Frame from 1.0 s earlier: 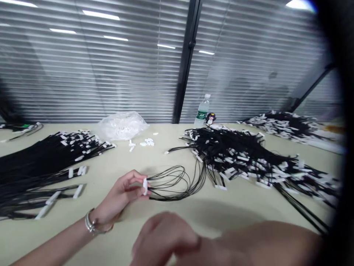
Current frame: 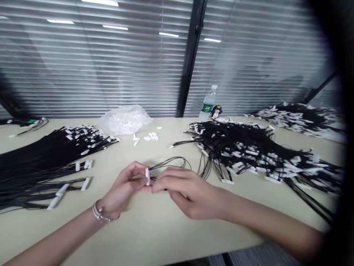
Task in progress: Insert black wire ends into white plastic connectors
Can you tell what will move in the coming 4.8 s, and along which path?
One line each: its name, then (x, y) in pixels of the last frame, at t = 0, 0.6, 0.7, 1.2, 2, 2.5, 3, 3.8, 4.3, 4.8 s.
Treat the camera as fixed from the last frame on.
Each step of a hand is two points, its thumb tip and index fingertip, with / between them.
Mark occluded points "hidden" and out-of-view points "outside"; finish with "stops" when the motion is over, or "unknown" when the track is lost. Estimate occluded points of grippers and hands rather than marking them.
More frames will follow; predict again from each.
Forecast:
white connector with looped black wires: (150, 177) (150, 175) (150, 176) (151, 176) (145, 168) (145, 171) (144, 172) (151, 181) (151, 181) (154, 183)
right hand: (173, 188)/(153, 194) (169, 179)/(161, 176) (168, 180)/(161, 175) (166, 168)/(163, 170) (162, 174)/(161, 175) (193, 136)/(182, 131) (216, 122)/(218, 121) (167, 180)/(165, 180) (168, 181)/(166, 179) (169, 181)/(164, 178)

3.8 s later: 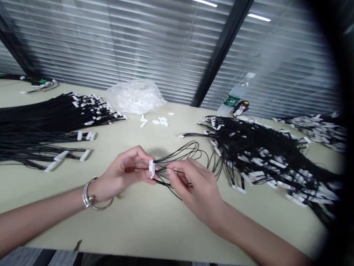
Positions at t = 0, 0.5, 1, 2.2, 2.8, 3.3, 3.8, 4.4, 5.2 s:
white connector with looped black wires: (152, 169) (152, 170) (155, 172) (146, 157) (146, 160) (142, 154) (143, 155) (148, 166) (150, 168)
left hand: (153, 173)/(151, 164) (152, 174)/(152, 165) (155, 178)/(158, 169) (149, 159)/(149, 150) (148, 160)/(151, 154) (144, 155)/(143, 145) (143, 156)/(142, 147) (148, 168)/(151, 160) (150, 169)/(153, 164)
right hand: (171, 173)/(169, 172) (172, 174)/(171, 171) (173, 174)/(169, 170) (178, 156)/(179, 153) (168, 172)/(164, 172) (238, 123)/(249, 106) unknown

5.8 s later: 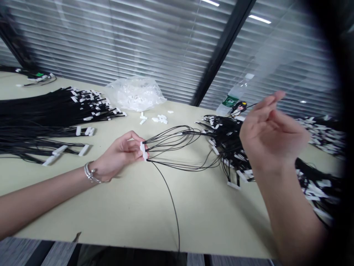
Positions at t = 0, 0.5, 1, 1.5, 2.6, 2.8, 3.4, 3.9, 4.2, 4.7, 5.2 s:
white connector with looped black wires: (144, 151) (146, 158) (149, 166) (150, 168) (150, 170) (150, 170) (150, 172) (151, 171) (151, 172) (151, 170) (151, 169)
left hand: (145, 153)/(144, 145) (148, 160)/(147, 151) (150, 167)/(148, 157) (150, 170)/(147, 160) (151, 170)/(147, 159) (150, 171)/(147, 161) (151, 172)/(150, 163) (152, 173)/(150, 164) (151, 173)/(150, 164) (151, 170)/(151, 162) (152, 170)/(151, 161)
right hand: (270, 114)/(263, 102) (223, 134)/(202, 140) (172, 178)/(164, 170) (170, 175)/(168, 177) (169, 179)/(167, 177) (169, 179)/(166, 175) (167, 184)/(165, 181) (168, 181)/(166, 186) (168, 175)/(166, 181) (167, 177)/(164, 179) (168, 179)/(163, 179)

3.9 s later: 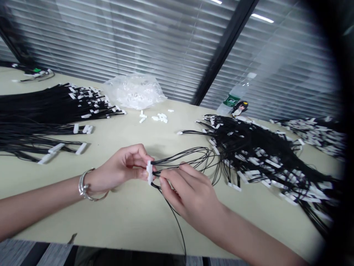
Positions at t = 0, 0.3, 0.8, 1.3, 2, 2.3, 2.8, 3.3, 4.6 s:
white connector with looped black wires: (150, 172) (150, 173) (150, 170) (150, 169) (143, 151) (145, 154) (145, 148) (147, 152) (152, 165)
left hand: (151, 173)/(149, 164) (150, 174)/(149, 165) (150, 171)/(150, 162) (151, 171)/(150, 162) (145, 152)/(142, 146) (150, 154)/(146, 147) (147, 151)/(144, 144) (145, 153)/(141, 144) (154, 168)/(148, 160)
right hand: (167, 182)/(165, 188) (167, 177)/(166, 182) (167, 178)/(163, 181) (168, 180)/(162, 180) (187, 141)/(187, 142) (187, 145)/(184, 143) (175, 172)/(161, 166) (195, 167)/(181, 167) (168, 172)/(164, 174)

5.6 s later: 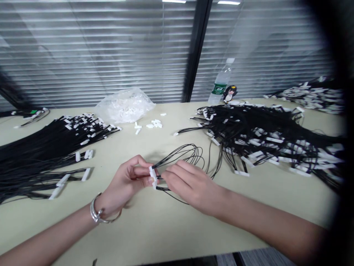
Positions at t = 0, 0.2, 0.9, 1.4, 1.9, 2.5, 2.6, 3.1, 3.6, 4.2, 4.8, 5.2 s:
white connector with looped black wires: (153, 177) (154, 179) (155, 173) (148, 169) (149, 171) (147, 168) (147, 168) (148, 169) (148, 168) (149, 169) (149, 169) (146, 165)
left hand: (157, 178)/(152, 170) (157, 179)/(152, 171) (157, 174)/(155, 164) (151, 170)/(146, 161) (153, 171)/(147, 163) (151, 170)/(146, 162) (151, 170)/(146, 161) (152, 170)/(147, 162) (153, 169)/(147, 162) (153, 170)/(148, 163) (153, 169)/(147, 164) (150, 167)/(143, 160)
right hand: (169, 182)/(164, 179) (169, 183)/(165, 179) (168, 172)/(165, 163) (186, 145)/(183, 150) (185, 140)/(183, 137) (167, 180)/(167, 183) (168, 182)/(167, 185) (166, 179)/(158, 179) (164, 176)/(157, 175) (167, 177)/(162, 181) (168, 176)/(164, 179) (171, 172)/(166, 171)

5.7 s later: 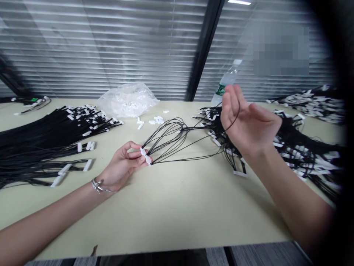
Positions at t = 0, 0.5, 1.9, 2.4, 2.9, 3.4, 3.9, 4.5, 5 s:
white connector with looped black wires: (146, 156) (146, 159) (151, 166) (151, 166) (152, 167) (153, 170) (153, 169) (145, 158) (145, 158)
left hand: (147, 157)/(143, 149) (150, 160)/(144, 152) (154, 166)/(149, 158) (154, 167)/(150, 158) (155, 169)/(149, 160) (158, 171)/(153, 163) (157, 169)/(153, 163) (148, 159)/(144, 153) (148, 159)/(144, 153)
right hand: (243, 109)/(228, 90) (240, 107)/(230, 93) (173, 167)/(170, 169) (171, 169)/(170, 170) (172, 167)/(170, 169) (167, 176)/(166, 176) (164, 174)/(163, 173) (185, 140)/(190, 130) (187, 139)/(184, 138)

